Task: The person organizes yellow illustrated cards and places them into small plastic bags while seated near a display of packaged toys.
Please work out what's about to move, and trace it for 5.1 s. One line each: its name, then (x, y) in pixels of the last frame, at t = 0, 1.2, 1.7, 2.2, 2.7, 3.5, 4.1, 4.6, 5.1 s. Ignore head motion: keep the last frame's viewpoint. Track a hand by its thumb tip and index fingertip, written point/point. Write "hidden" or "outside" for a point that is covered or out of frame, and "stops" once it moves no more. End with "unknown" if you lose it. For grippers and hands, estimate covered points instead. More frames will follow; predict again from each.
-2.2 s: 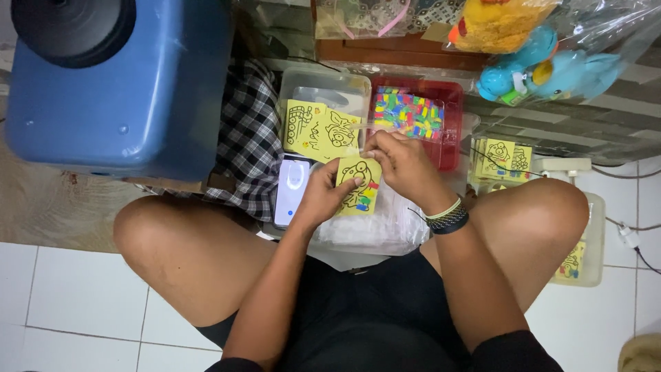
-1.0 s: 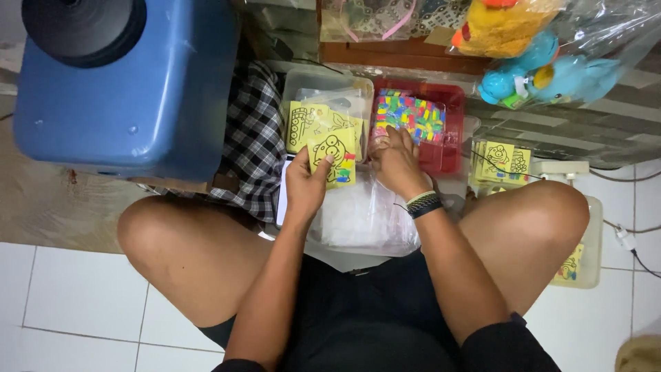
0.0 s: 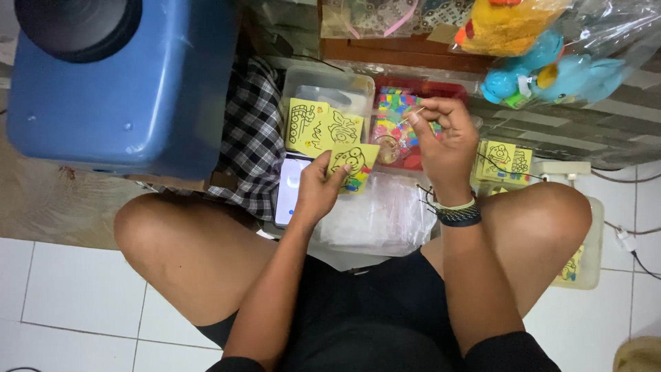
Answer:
yellow cartoon card in clear bag with colored pieces: (352, 167) (354, 169) (362, 173) (361, 177) (348, 173) (353, 172) (354, 157) (349, 151) (514, 138)
thin wooden stick: (409, 117) (380, 141) hidden hidden hidden hidden hidden hidden hidden
left hand: (348, 170)/(346, 159) (352, 170)/(348, 170) (350, 163)/(350, 151) (353, 167)/(341, 131) (341, 162)/(343, 142) (344, 169)/(341, 160) (345, 168)/(343, 147) (341, 163)/(336, 143) (363, 191)/(365, 169)
right hand: (410, 115)/(423, 102) (376, 143)/(381, 126) (373, 146)/(370, 150) (385, 146)/(381, 151) (368, 158)/(367, 138) (375, 150)/(373, 145) (378, 145)/(381, 140) (372, 143)/(374, 138) (542, 147)/(540, 142)

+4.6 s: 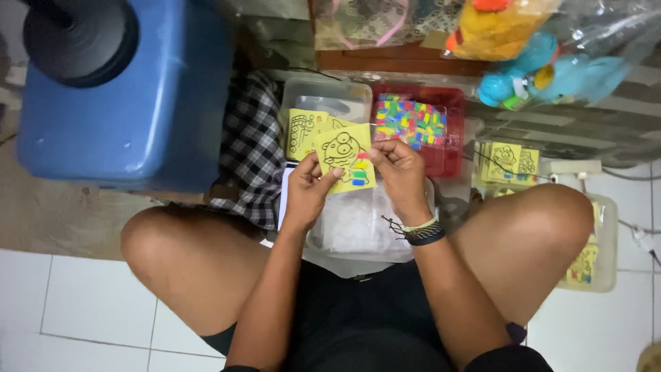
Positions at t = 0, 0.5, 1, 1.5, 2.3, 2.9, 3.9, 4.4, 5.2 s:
yellow cartoon card in clear bag with colored pieces: (345, 159) (498, 140) (605, 235) (493, 248) (520, 251) hidden hidden hidden hidden
left hand: (338, 171)/(333, 152) (361, 198)/(363, 176) (353, 215)/(355, 197) (351, 211)/(352, 194) (348, 206)/(351, 189) (357, 209)/(362, 198) (358, 208)/(357, 184) (353, 204)/(354, 192) (358, 184)/(339, 169)
right hand: (367, 151)/(369, 146) (527, 148)/(526, 143) (628, 251)/(632, 247) (507, 240)/(522, 236) (493, 245)/(507, 237) outside (377, 163)/(374, 158) (378, 174)/(377, 161) (377, 164)/(378, 147)

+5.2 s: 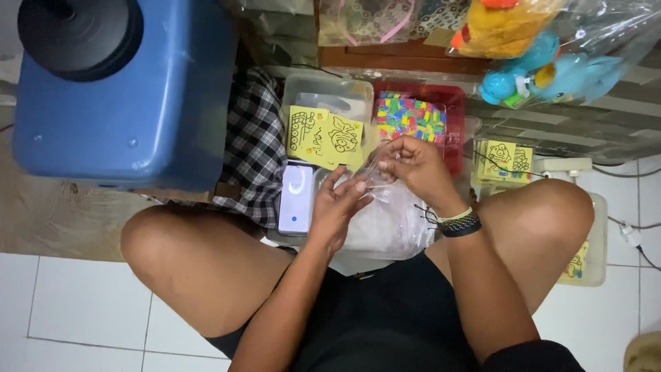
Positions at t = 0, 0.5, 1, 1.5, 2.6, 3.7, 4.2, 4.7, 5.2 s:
yellow fish drawing card: (342, 139) (342, 139) (342, 139) (342, 139) (342, 139) (340, 131) (333, 137) (385, 119) (380, 131)
small clear plastic bag: (370, 174) (362, 167) (364, 183) (363, 175) (363, 176) (273, 140) (279, 131) (308, 149) (357, 181)
left hand: (362, 187)/(341, 170) (355, 181)/(323, 158) (367, 198)/(362, 168) (364, 195)/(352, 162) (358, 183)/(358, 173) (283, 153)/(278, 145) (284, 148)/(278, 140) (307, 155)/(305, 148) (351, 181)/(349, 172)
right hand: (381, 166)/(382, 150) (371, 173)/(373, 165) (378, 184)/(374, 176) (391, 157)/(392, 136) (379, 161)/(376, 160) (320, 162)/(336, 135) (322, 160)/(326, 159) (393, 132)/(389, 125) (416, 130)/(416, 120)

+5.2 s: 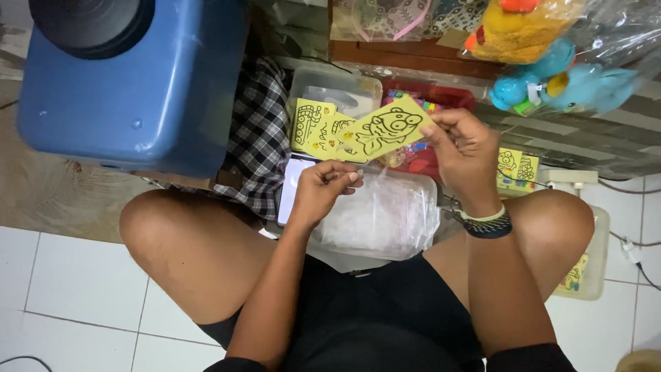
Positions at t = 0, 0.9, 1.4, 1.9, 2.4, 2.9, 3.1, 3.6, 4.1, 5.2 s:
yellow fish drawing card: (388, 128) (392, 133) (391, 135) (408, 104) (392, 130) (387, 137) (393, 138) (367, 165) (354, 198) (338, 155)
small clear plastic bag: (362, 178) (363, 183) (365, 186) (367, 186) (367, 187) (365, 187) (367, 186) (364, 181) (354, 195) (338, 152)
left hand: (356, 177)/(354, 168) (355, 176)/(357, 165) (356, 177)/(361, 168) (352, 173)/(363, 167) (352, 174)/(364, 168) (355, 174)/(363, 165) (353, 174)/(362, 167) (352, 174)/(356, 170) (352, 174)/(357, 164) (330, 158)/(329, 152)
right hand: (425, 128)/(426, 118) (426, 120)/(424, 111) (424, 118)/(421, 107) (449, 98)/(448, 94) (425, 115)/(426, 108) (419, 120)/(419, 111) (422, 118)/(423, 108) (389, 150)/(390, 142) (374, 183)/(371, 178) (425, 130)/(423, 123)

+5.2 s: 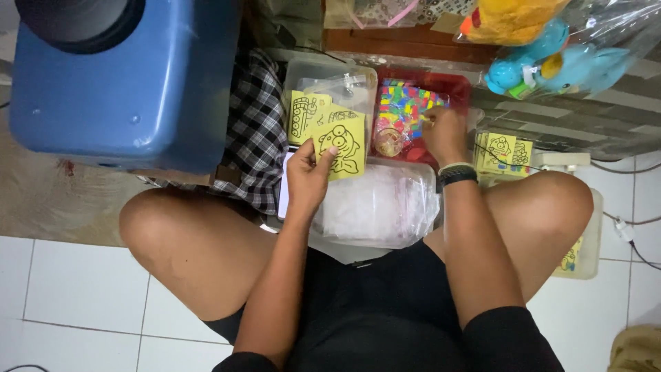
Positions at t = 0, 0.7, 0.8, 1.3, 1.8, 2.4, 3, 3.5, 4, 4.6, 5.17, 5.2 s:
yellow fish drawing card: (340, 148) (344, 153) (346, 153) (364, 165) (373, 171) (368, 171) (364, 165) (363, 159) (361, 169) (368, 172) (362, 168) (362, 168)
small clear plastic bag: (340, 145) (344, 150) (346, 150) (365, 163) (375, 169) (370, 168) (365, 163) (363, 157) (361, 165) (368, 170) (362, 168) (362, 168)
small strip of multicolored packets: hidden (436, 108) (437, 107) (435, 116) (396, 145) (392, 149) (373, 160) (371, 163) (365, 175) (370, 184) (367, 175) (367, 175)
left hand: (331, 151)/(330, 145) (336, 155)/(335, 148) (337, 156)/(336, 149) (356, 167)/(357, 161) (365, 176)/(367, 166) (361, 176)/(363, 165) (356, 168)/(357, 158) (363, 167)/(360, 150) (347, 152)/(356, 152) (356, 157)/(359, 158) (352, 155)/(360, 138) (353, 156)/(360, 138)
right hand: (426, 122)/(424, 115) (427, 122)/(425, 121) (437, 116)/(433, 113) (445, 114)/(451, 107) (398, 142)/(397, 136) (398, 142)/(393, 137) (411, 117)/(426, 85) (386, 143)/(381, 143) (382, 143)/(375, 147) (399, 138)/(394, 132) (382, 153)/(385, 131) (382, 151)/(383, 131)

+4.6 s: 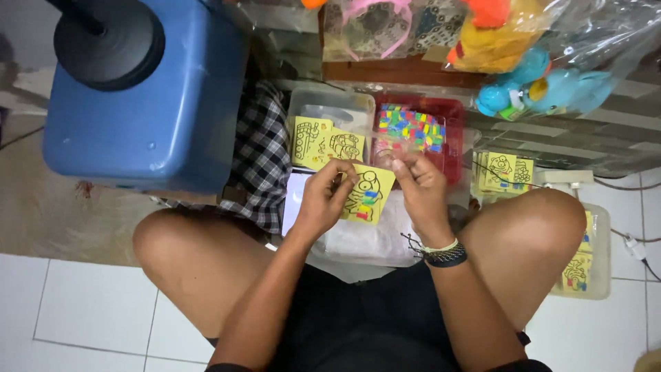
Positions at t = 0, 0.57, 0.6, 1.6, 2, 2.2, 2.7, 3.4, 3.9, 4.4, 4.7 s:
yellow fish drawing card: (366, 193) (359, 189) (359, 189) (355, 184) (356, 183) (356, 180) (356, 176) (355, 171) (379, 162) (657, 241) (540, 287)
small clear plastic bag: (366, 191) (359, 189) (359, 189) (355, 184) (356, 183) (356, 180) (356, 176) (355, 171) (379, 162) (657, 241) (540, 287)
small strip of multicolored packets: (368, 205) (365, 196) (364, 196) (362, 187) (362, 189) (364, 187) (364, 186) (364, 180) (389, 172) (652, 255) (541, 301)
left hand: (354, 179)/(356, 180) (350, 178)/(357, 162) (351, 178)/(357, 161) (342, 178)/(347, 163) (342, 174)/(341, 163) (342, 172)/(343, 165) (342, 172)/(339, 162) (340, 170)/(335, 168) (340, 166)/(341, 155) (356, 179)/(357, 169) (355, 187)/(354, 180)
right hand: (394, 161)/(389, 156) (378, 175)/(380, 155) (378, 174)/(379, 155) (372, 172)/(372, 162) (379, 172)/(378, 169) (375, 170)/(378, 168) (376, 169)/(377, 163) (379, 165)/(381, 161) (408, 161)/(412, 157) outside (559, 299)/(558, 296)

